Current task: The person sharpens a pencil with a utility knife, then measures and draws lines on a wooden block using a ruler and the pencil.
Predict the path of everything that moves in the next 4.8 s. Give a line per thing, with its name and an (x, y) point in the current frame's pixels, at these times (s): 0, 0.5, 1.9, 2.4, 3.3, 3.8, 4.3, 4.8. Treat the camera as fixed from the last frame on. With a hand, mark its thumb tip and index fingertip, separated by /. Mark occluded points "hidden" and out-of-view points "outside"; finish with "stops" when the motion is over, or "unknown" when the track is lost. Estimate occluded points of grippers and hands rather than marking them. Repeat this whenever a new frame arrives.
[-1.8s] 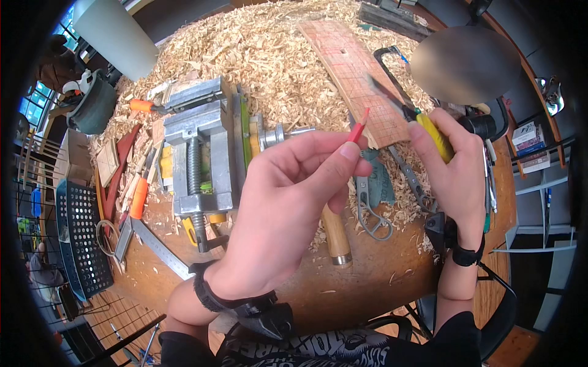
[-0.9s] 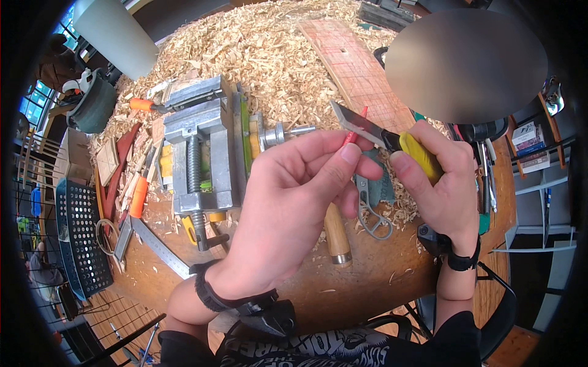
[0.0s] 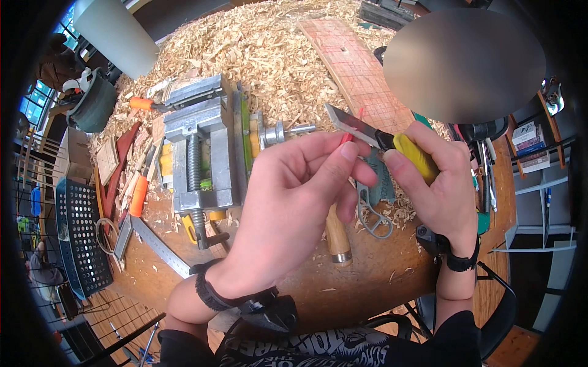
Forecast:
yellow-handled utility knife: (398, 142) (400, 144) (401, 144) (404, 145) (427, 121) (401, 145) (404, 143) (422, 112)
left hand: (352, 142)/(370, 154) (353, 145)/(371, 150) (355, 147)/(368, 147) (355, 148)/(367, 145) (358, 150)/(370, 144) (354, 150)/(371, 147) (354, 147)/(374, 150) (342, 139)/(365, 142)
right hand: (384, 157)/(408, 160) (387, 158)/(413, 162) (387, 160)/(411, 159) (391, 159)/(417, 162) (422, 131)/(437, 143) (391, 163)/(412, 161) (393, 159)/(413, 158) (412, 119)/(430, 137)

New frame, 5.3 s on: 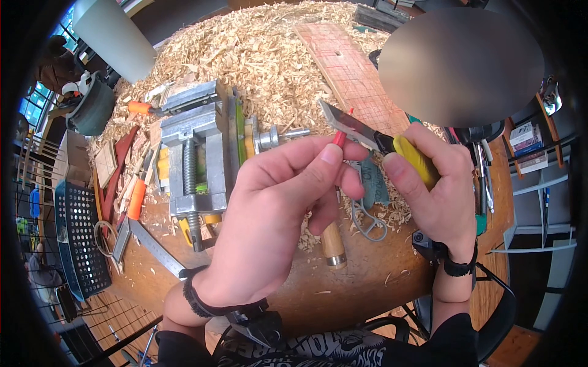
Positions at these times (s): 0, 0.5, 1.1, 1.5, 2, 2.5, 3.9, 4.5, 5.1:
red pencil: (338, 140) (340, 138) (346, 143) (343, 141) (347, 146) (350, 146) (345, 144) stops
yellow-handled utility knife: (397, 144) (411, 132) (406, 146) (418, 128) (403, 144) (416, 124) (417, 131) (409, 138) (402, 147)
left hand: (331, 145)/(360, 154) (334, 145)/(363, 155) (338, 146)/(369, 167) (330, 150)/(366, 158) (342, 146)/(369, 167) (339, 151)/(366, 173) (336, 151)/(360, 163) (339, 153)/(364, 170) (338, 150)/(362, 168)
right hand: (380, 161)/(405, 164) (396, 146)/(417, 153) (391, 163)/(414, 165) (409, 135)/(426, 144) (386, 160)/(417, 164) (404, 138)/(426, 147) (404, 142)/(425, 151) (393, 148)/(418, 156) (384, 165)/(415, 169)

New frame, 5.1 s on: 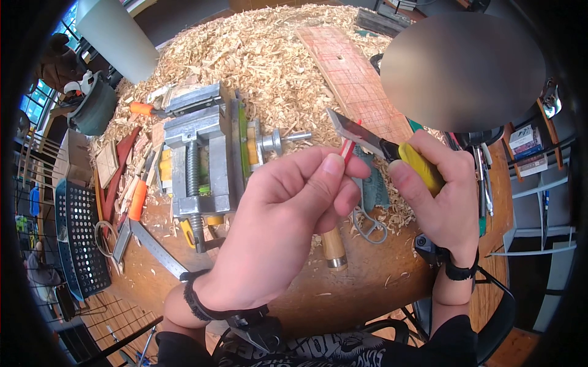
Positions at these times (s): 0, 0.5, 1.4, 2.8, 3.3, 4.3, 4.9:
yellow-handled utility knife: (402, 151) (421, 133) (419, 141) (414, 149) (407, 155) stops
right hand: (385, 169)/(415, 172) (408, 142)/(424, 152) (405, 152)/(425, 160) (398, 164)/(421, 169) (391, 173)/(421, 176) (390, 170)/(415, 174) (389, 171)/(415, 179)

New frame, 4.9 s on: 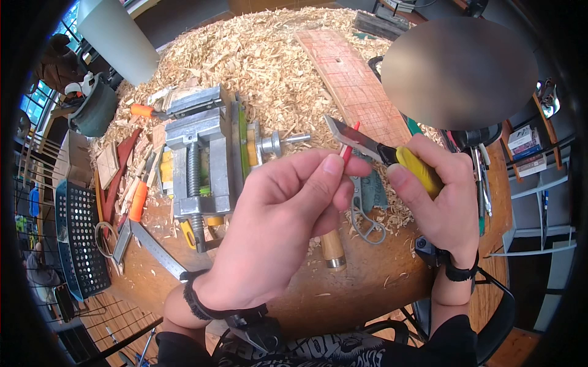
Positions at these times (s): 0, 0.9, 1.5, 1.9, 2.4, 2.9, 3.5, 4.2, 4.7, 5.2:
yellow-handled utility knife: (400, 154) (402, 153) (395, 154) (400, 134) (389, 152) (404, 147) (414, 136) (413, 132) (405, 152) (422, 129)
left hand: (340, 154)/(364, 168) (337, 155)/(362, 171) (339, 156)/(362, 166) (335, 154)/(360, 165) (340, 154)/(362, 167) (344, 157)/(363, 163) (348, 159)/(364, 160) (354, 165)/(362, 160) (349, 164)/(355, 153) (342, 157)/(348, 148)
right hand: (385, 172)/(412, 179) (385, 168)/(411, 172) (383, 167)/(408, 175) (392, 142)/(409, 152) (380, 165)/(401, 173) (394, 158)/(412, 165) (402, 148)/(417, 155) (405, 140)/(419, 150) (390, 167)/(416, 175) (412, 138)/(427, 150)

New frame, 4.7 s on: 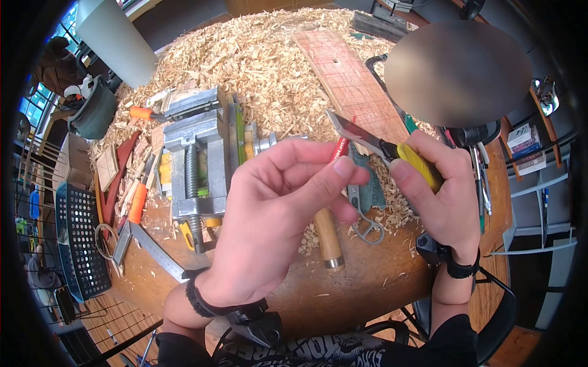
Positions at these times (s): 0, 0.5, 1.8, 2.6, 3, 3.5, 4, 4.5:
yellow-handled utility knife: (401, 151) (419, 128) (404, 153) (403, 157) (403, 158) (401, 150) (397, 155) (425, 128)
left hand: (344, 163)/(350, 153) (336, 157)/(343, 148) (336, 159)/(349, 156) (334, 161)/(347, 163) (335, 160)/(347, 163) (332, 159)/(346, 158) (330, 156)/(349, 160) (334, 163)/(353, 164)
right hand: (386, 166)/(413, 174) (409, 137)/(424, 149) (389, 168)/(416, 168) (388, 174)/(409, 169) (388, 178)/(410, 174) (387, 165)/(409, 162) (381, 176)/(407, 175) (414, 137)/(431, 146)

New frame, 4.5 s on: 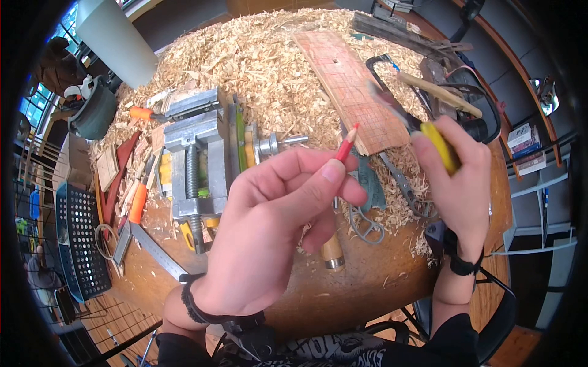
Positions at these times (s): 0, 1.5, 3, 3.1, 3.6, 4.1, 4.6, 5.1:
yellow-handled utility knife: (424, 128) (399, 158) (402, 158) (404, 157) (422, 133) (406, 159) (418, 149) (403, 155)
left hand: (334, 164)/(352, 165) (330, 157)/(354, 168) (331, 157)/(355, 164) (332, 156)/(358, 166) (337, 158)/(360, 170) (339, 161)/(360, 163) (329, 152)/(357, 165) (331, 153)/(356, 172)
right hand: (413, 137)/(431, 147) (385, 177)/(410, 177) (388, 176)/(412, 177) (389, 175)/(413, 176) (412, 143)/(426, 148) (391, 178)/(414, 176) (408, 158)/(425, 158) (389, 174)/(414, 172)

